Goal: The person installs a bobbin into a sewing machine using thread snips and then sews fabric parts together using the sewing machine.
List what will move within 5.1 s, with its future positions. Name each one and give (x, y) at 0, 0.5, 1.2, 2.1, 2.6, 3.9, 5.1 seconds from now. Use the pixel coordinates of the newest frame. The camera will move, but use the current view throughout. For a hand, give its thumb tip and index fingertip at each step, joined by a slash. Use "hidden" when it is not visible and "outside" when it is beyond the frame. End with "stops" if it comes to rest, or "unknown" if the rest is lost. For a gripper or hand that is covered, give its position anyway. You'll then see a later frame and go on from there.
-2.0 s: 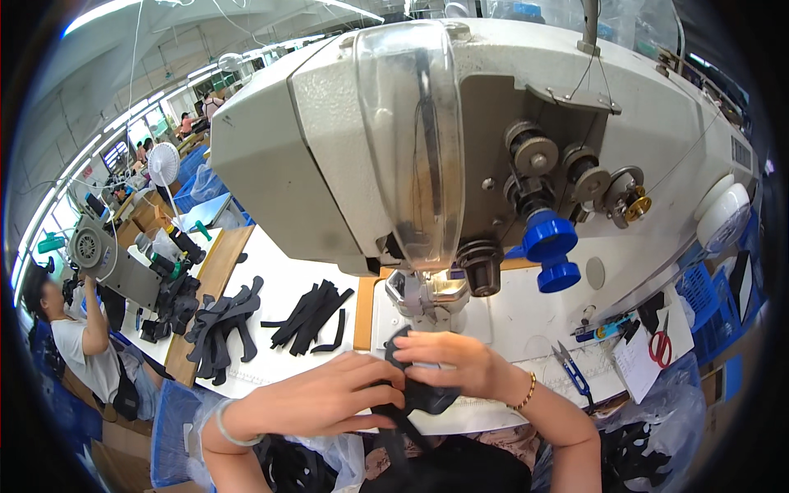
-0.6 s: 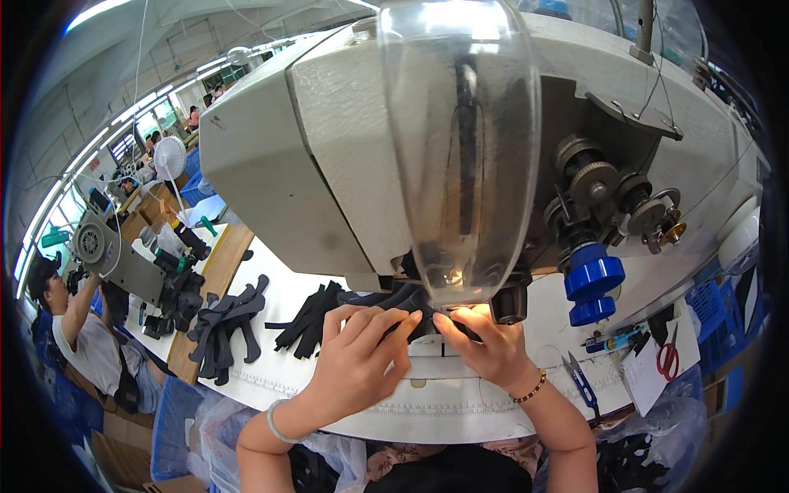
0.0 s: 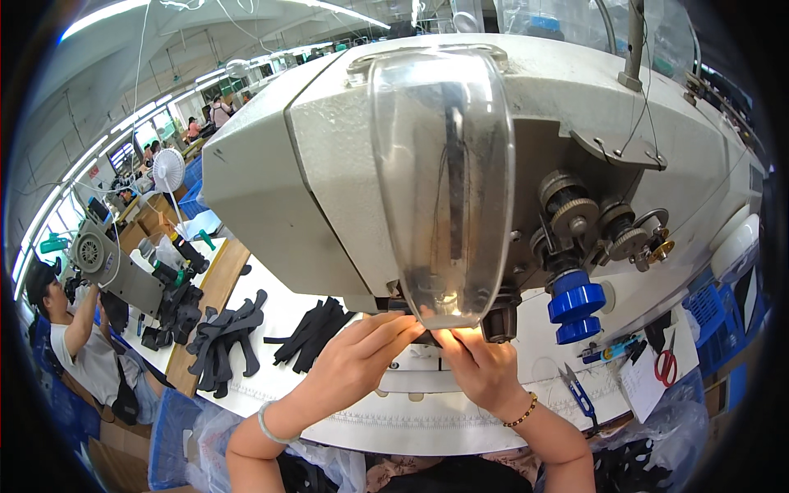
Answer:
black padded fabric piece: (425, 330) (431, 326) (435, 322) (429, 326) (445, 303) hidden hidden
left hand: (387, 352)/(412, 325) (382, 343)/(413, 324) (383, 341)/(412, 322) (386, 332)/(403, 319) (371, 319)/(381, 299) (345, 343)/(320, 314) outside
right hand: (451, 347)/(439, 335) (452, 352)/(448, 339) (455, 353)/(447, 340) (451, 353)/(446, 337) (462, 326)/(463, 311) outside/(625, 479) outside/(607, 476)

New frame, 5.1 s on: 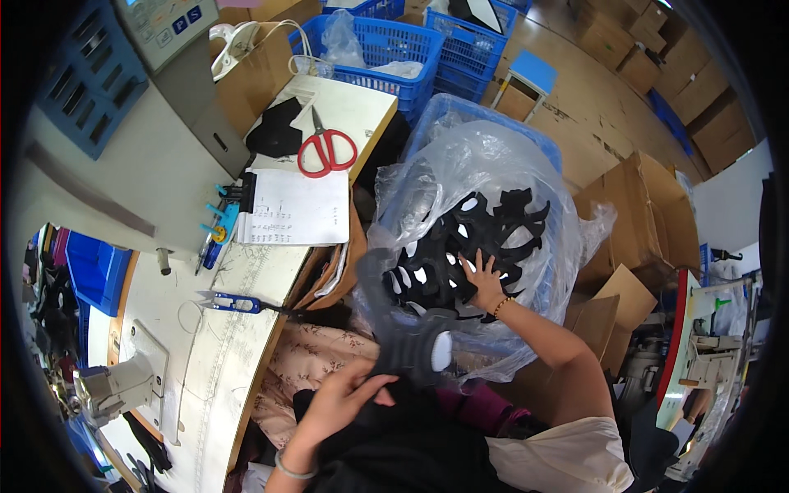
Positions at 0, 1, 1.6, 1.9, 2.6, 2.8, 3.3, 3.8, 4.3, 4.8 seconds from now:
black padded fabric piece: (407, 343) (304, 404) (175, 436) (177, 439) (176, 437) (176, 432) (167, 436) stops
bunch of black fabric pieces: (456, 259) (447, 418) (166, 468) (163, 463) (125, 466) (119, 425) (106, 396) (90, 408) stops
black padded fabric piece: hidden hidden hidden hidden hidden hidden hidden (168, 347) (125, 419) (97, 422)
left hand: (385, 380)/(383, 380) (304, 437)/(304, 396) (186, 435)/(188, 417) (177, 442)/(187, 439) (169, 442)/(168, 428) (167, 436)/(167, 423) (160, 438)/(152, 432) (144, 445)/(141, 444) (143, 433)/(142, 434) unknown
right hand: (468, 299)/(462, 255) (579, 368)/(543, 277) (224, 421)/(214, 462) (238, 425)/(234, 469) (214, 430)/(188, 462) (223, 382)/(167, 358) (217, 341)/(159, 345) (166, 327)/(140, 321) (150, 431)/(130, 431) (129, 418)/(113, 430)

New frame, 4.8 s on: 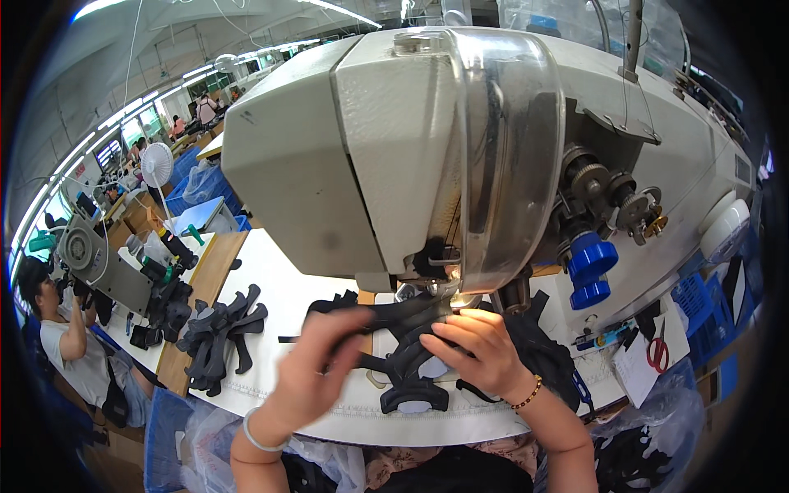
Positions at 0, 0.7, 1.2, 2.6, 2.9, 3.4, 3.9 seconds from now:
black padded fabric piece: (419, 314) (422, 313) (423, 317) (424, 331) (423, 329) (412, 334) (422, 320)
left hand: (355, 338)/(359, 315) (409, 348)/(419, 320) (405, 341)/(423, 319) (383, 330)/(423, 307) (379, 331)/(419, 309) (382, 328)/(427, 302) (380, 323)/(415, 302)
right hand: (445, 352)/(426, 340) (443, 355)/(423, 340) (443, 354)/(421, 337) (439, 353)/(412, 331) (438, 352)/(411, 330) (438, 347)/(415, 325) (435, 347)/(416, 322)

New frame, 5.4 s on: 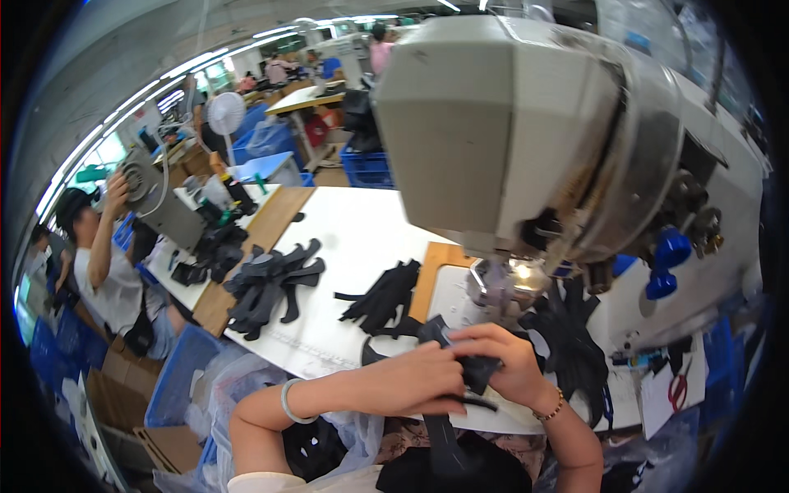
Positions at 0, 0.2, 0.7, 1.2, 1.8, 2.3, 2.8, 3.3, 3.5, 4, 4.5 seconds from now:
black padded fabric piece: (459, 360) (409, 296) (455, 277) (484, 299) (492, 302) (486, 298) (490, 304) (483, 316) (490, 314) (481, 307) (468, 308)
left hand: (454, 414)/(453, 395) (447, 316)/(440, 316) (450, 299)/(441, 312) (489, 291)/(475, 296) (460, 309)/(488, 291) (454, 312)/(487, 296) (449, 303)/(486, 287) (463, 296)/(485, 286) (452, 305)/(500, 289) (449, 303)/(484, 287) (456, 290)/(469, 276)
right hand: (487, 363)/(464, 339) (531, 344)/(534, 329) (494, 326)/(481, 313) (516, 317)/(512, 304) (521, 324)/(517, 310) (521, 330)/(515, 314) (518, 325)/(517, 301) (514, 338)/(510, 320) (517, 336)/(514, 315) (520, 328)/(513, 305) (514, 328)/(508, 314)

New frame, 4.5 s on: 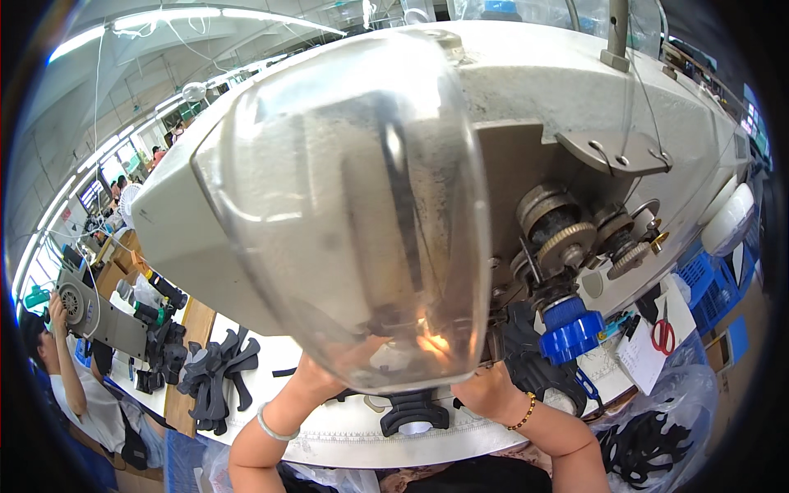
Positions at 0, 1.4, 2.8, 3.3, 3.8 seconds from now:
black padded fabric piece: (413, 409) (414, 398) (405, 355) (411, 370) (411, 372)
black padded fabric piece: (404, 345) (223, 368) stops
left hand: (372, 345)/(377, 330) (292, 366)/(289, 356) (335, 384)/(331, 383) (389, 388)/(403, 352) (388, 385)/(396, 360)
right hand: (447, 363)/(433, 353) (420, 424)/(412, 400) (451, 365)/(420, 350) (435, 377)/(417, 370) (437, 382)/(414, 372)

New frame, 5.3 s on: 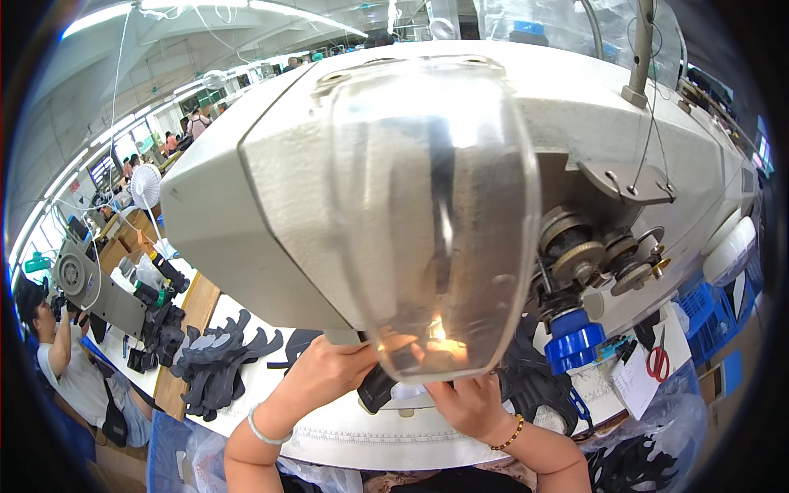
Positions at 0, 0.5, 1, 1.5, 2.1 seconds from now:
black padded fabric piece: (404, 367) (402, 363) (403, 361) (417, 367) (403, 384)
left hand: (379, 365)/(410, 337) (364, 352)/(385, 337) (365, 364)/(383, 335) (376, 394)/(397, 369) (399, 414)/(389, 410)
right hand: (434, 378)/(408, 356) (430, 371)/(411, 351) (432, 375)/(409, 354) (438, 387)/(423, 378) (461, 375)/(447, 370)

